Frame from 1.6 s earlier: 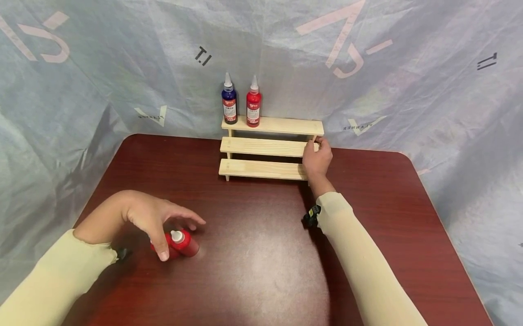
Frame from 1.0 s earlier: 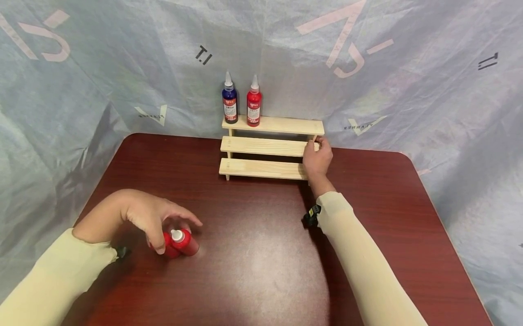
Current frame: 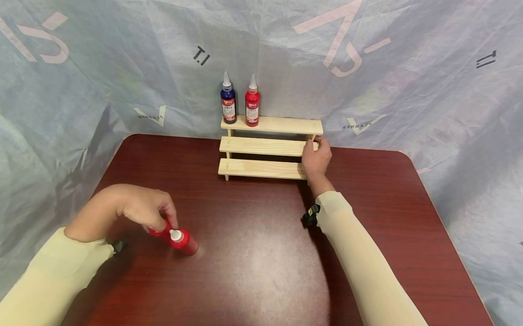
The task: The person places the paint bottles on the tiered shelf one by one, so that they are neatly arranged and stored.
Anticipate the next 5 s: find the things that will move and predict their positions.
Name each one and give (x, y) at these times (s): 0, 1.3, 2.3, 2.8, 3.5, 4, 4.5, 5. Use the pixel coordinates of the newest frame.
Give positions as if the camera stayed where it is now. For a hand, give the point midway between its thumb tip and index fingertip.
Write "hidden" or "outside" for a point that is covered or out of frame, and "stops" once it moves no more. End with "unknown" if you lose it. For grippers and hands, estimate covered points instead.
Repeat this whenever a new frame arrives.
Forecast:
red paint bottle with white nozzle: (160, 230) (181, 210) (201, 187) (207, 183) (214, 170) (218, 163) (225, 160) (231, 160)
left hand: (169, 233) (183, 214) (200, 183) (206, 175) (213, 157) (216, 152) (224, 146) (232, 145)

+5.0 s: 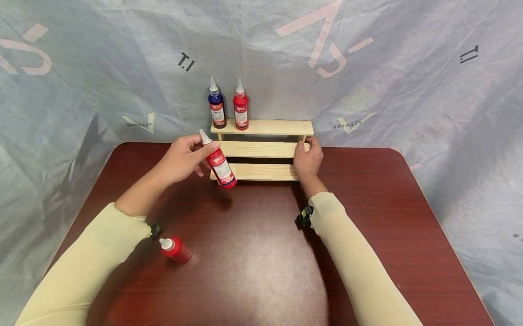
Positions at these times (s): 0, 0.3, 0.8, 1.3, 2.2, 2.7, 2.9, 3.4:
red paint bottle with white nozzle: (220, 164) (222, 162) (225, 155) (229, 146) (239, 140) (245, 135) (247, 133) (251, 129)
left hand: (220, 149) (222, 147) (224, 141) (229, 132) (238, 128) (246, 123) (249, 121) (254, 117)

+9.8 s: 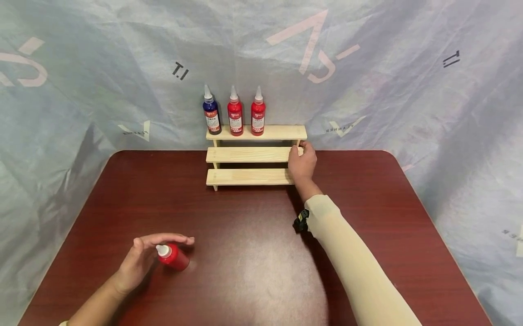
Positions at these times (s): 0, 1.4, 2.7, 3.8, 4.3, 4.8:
red paint bottle with white nozzle: (173, 257) (165, 267) (165, 250) (175, 244) (180, 243) (184, 240)
left hand: (167, 237) (164, 253) (162, 239) (171, 233) (178, 232) (184, 229)

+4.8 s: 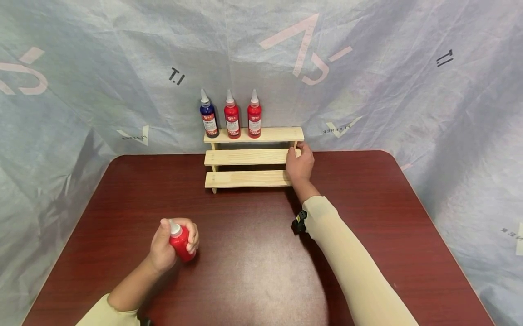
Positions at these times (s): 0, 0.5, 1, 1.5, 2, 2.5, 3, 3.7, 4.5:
red paint bottle with white nozzle: (181, 242) (183, 237) (187, 232) (191, 228) (193, 224) (193, 221) (196, 215) (202, 209) (207, 200)
left hand: (182, 231) (184, 227) (187, 223) (191, 219) (193, 214) (194, 208) (196, 203) (202, 195) (208, 185)

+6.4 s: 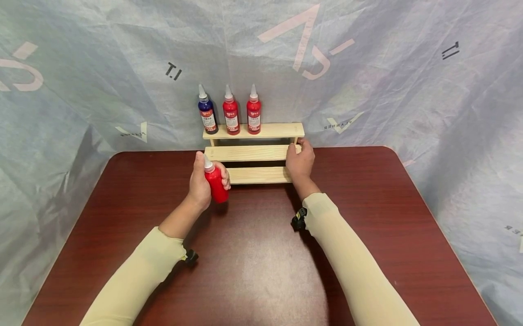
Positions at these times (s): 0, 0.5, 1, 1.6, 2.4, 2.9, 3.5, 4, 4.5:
red paint bottle with white nozzle: (216, 181) (221, 178) (225, 173) (230, 167) (237, 159) (241, 154) (256, 151) (265, 149) (273, 146)
left hand: (215, 164) (220, 159) (225, 155) (232, 148) (239, 141) (245, 145) (263, 144) (272, 143) (284, 139)

